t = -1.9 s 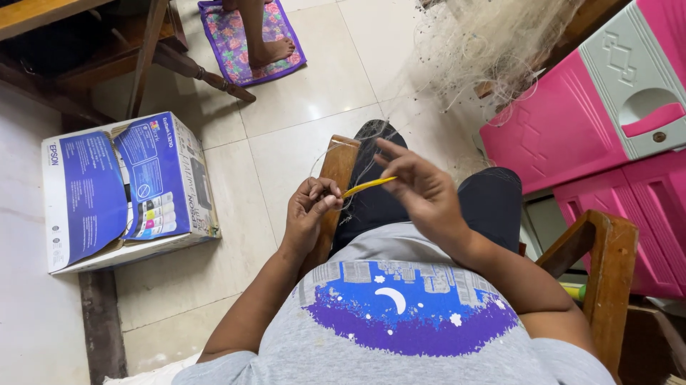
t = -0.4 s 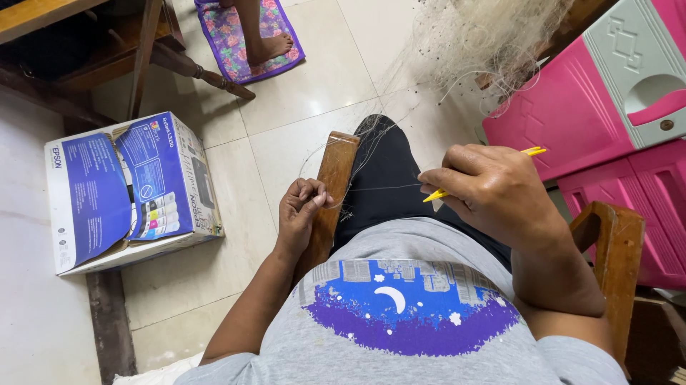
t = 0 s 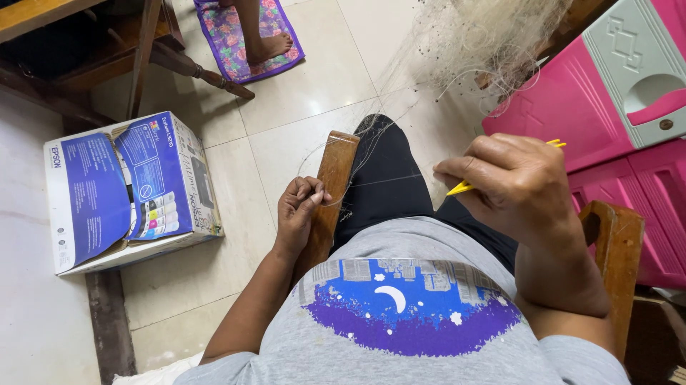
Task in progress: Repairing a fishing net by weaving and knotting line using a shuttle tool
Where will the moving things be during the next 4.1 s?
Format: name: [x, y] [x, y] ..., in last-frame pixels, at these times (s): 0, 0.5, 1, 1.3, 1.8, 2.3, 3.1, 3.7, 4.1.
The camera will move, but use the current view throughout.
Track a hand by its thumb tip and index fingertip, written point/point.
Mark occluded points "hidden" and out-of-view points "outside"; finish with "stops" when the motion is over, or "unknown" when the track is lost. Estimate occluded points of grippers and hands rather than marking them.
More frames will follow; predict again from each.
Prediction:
yellow netting shuttle: [506, 168] [479, 191] [459, 168] [404, 169] [358, 183] [358, 185] [405, 201] [454, 230] [473, 219]
translucent white fishing net: [477, 51] [484, 53] [485, 55] [484, 53] [485, 50] [485, 47] [484, 38] stops
left hand: [319, 194]/[304, 201] [335, 192]/[302, 198] [326, 184]/[303, 200] [323, 182]/[302, 199] [334, 184]/[314, 198] [339, 188]/[315, 200] [323, 172]/[303, 190] [321, 168]/[297, 176] [310, 163]/[289, 170]
right hand: [438, 168]/[441, 168] [431, 169]/[443, 173] [418, 149]/[421, 155] [409, 180]/[384, 159] [356, 177]/[357, 178] [340, 196]/[337, 196] [393, 211]/[386, 193] [428, 228]/[420, 227] [442, 218]/[436, 217]

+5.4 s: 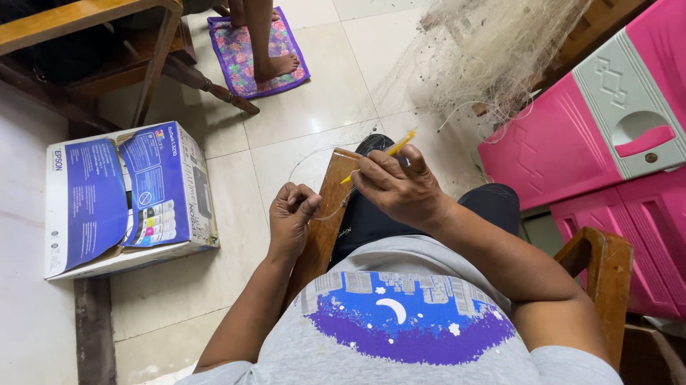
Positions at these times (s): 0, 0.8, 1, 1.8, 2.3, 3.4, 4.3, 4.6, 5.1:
yellow netting shuttle: [379, 157] [341, 228] [390, 201] [391, 246] [374, 219] [351, 191] [427, 191] [426, 225] [429, 231]
translucent white fishing net: [486, 61] [490, 63] [485, 63] [499, 67] [493, 68] [488, 66] [488, 64] [491, 66] [486, 72]
left hand: [319, 195]/[292, 202] [320, 192]/[295, 201] [311, 189]/[287, 198] [340, 197]/[304, 188] [330, 186]/[298, 186] [327, 194]/[303, 194] [331, 186]/[308, 198] [331, 188]/[305, 198] [322, 187]/[297, 199]
right hand: [359, 170]/[356, 176] [343, 259]/[337, 260] [398, 204]/[388, 205] [365, 258]/[345, 256] [367, 227]/[348, 201] [353, 188]/[349, 187] [426, 199]/[423, 195] [402, 223]/[396, 215] [402, 224]/[396, 221]

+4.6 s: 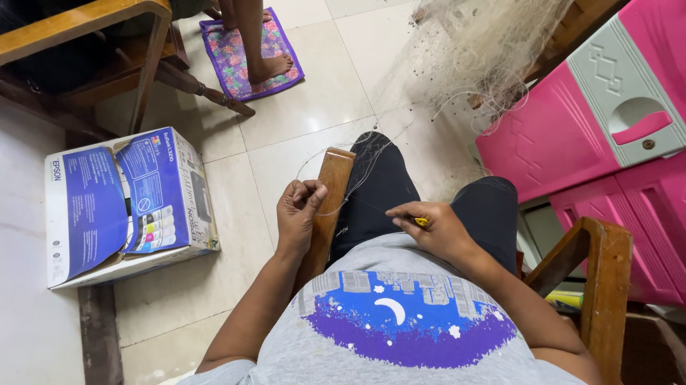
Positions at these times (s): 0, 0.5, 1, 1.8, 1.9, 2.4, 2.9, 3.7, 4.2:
yellow netting shuttle: [419, 221] [423, 227] [431, 226] [434, 220] [434, 217] [422, 241] [439, 246] [366, 193] [364, 198]
left hand: [323, 188]/[298, 199] [314, 188]/[289, 200] [315, 180]/[317, 172] [330, 185]/[325, 192] [327, 185]/[324, 190] [315, 182]/[319, 188] [337, 204]/[321, 188] [335, 191]/[334, 190] [340, 193]/[338, 192]
right hand: [395, 221]/[389, 213] [396, 222]/[389, 219] [407, 212]/[401, 211] [415, 206]/[406, 203] [415, 204]/[408, 201] [398, 226]/[393, 228] [396, 241]/[389, 243] [368, 195]/[360, 190] [364, 197]/[362, 195]

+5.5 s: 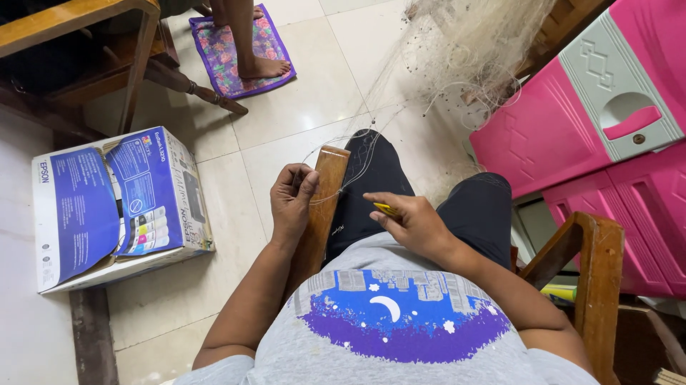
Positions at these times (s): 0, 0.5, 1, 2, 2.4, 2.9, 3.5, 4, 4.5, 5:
yellow netting shuttle: [386, 209] [383, 235] [349, 193] [355, 192] [352, 198] [351, 208] [420, 187] [433, 186] [360, 193] [355, 208]
left hand: [314, 173]/[313, 173] [342, 199]/[334, 191] [326, 191]/[320, 194] [331, 190]/[331, 194] [330, 191]/[333, 194] [341, 195]/[344, 199] [326, 188]/[324, 192] [327, 188]/[326, 190] [322, 194]/[322, 194] [327, 199]/[325, 198]
right hand: [375, 216]/[368, 199] [362, 235]/[351, 235] [356, 193]/[346, 189] [361, 193]/[355, 191] [359, 194]/[349, 194] [351, 205]/[348, 203] [420, 195]/[410, 189] [422, 188]/[416, 182] [373, 192]/[355, 187] [356, 204]/[350, 204]

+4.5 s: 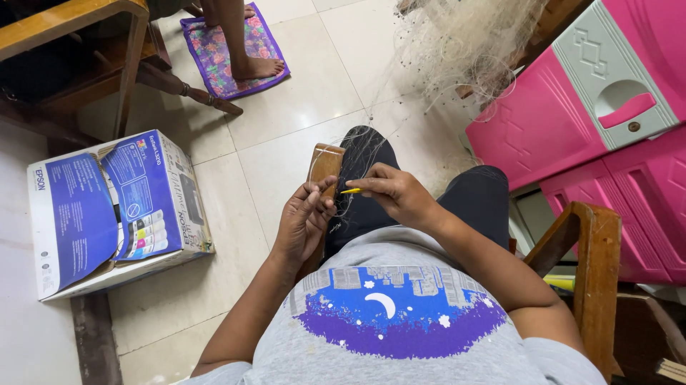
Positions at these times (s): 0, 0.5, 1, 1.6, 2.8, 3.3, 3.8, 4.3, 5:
yellow netting shuttle: [355, 190] [350, 206] [360, 217] [361, 220] [407, 178] [401, 212] [408, 213] [400, 216] [395, 190]
left hand: [317, 192]/[317, 192] [322, 197]/[321, 196] [344, 214]/[329, 177] [306, 191]/[309, 215] [291, 198]/[286, 209] [285, 195]/[282, 208] [303, 194]/[280, 201] [322, 190]/[290, 192] [331, 188]/[304, 193]
right hand: [368, 189]/[350, 184] [351, 202]/[345, 202] [354, 217]/[352, 215] [356, 216]/[355, 216] [408, 188]/[400, 181] [381, 206]/[371, 200] [383, 211]/[375, 205] [366, 213]/[357, 211] [353, 187]/[346, 186]

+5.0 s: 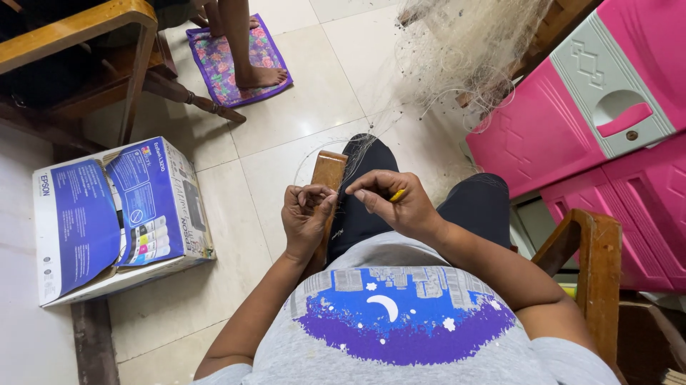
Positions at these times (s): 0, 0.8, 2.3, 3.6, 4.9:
yellow netting shuttle: [398, 196] [365, 185] [402, 247] [414, 198] [383, 207]
left hand: [334, 194]/[307, 199] [336, 201]/[308, 201] [333, 184]/[309, 187] [349, 204]/[323, 200] [339, 200]/[320, 201]
right hand: [357, 193]/[349, 192] [350, 194]/[354, 190] [395, 251]/[381, 245] [394, 200]/[384, 199] [374, 211]/[365, 203]

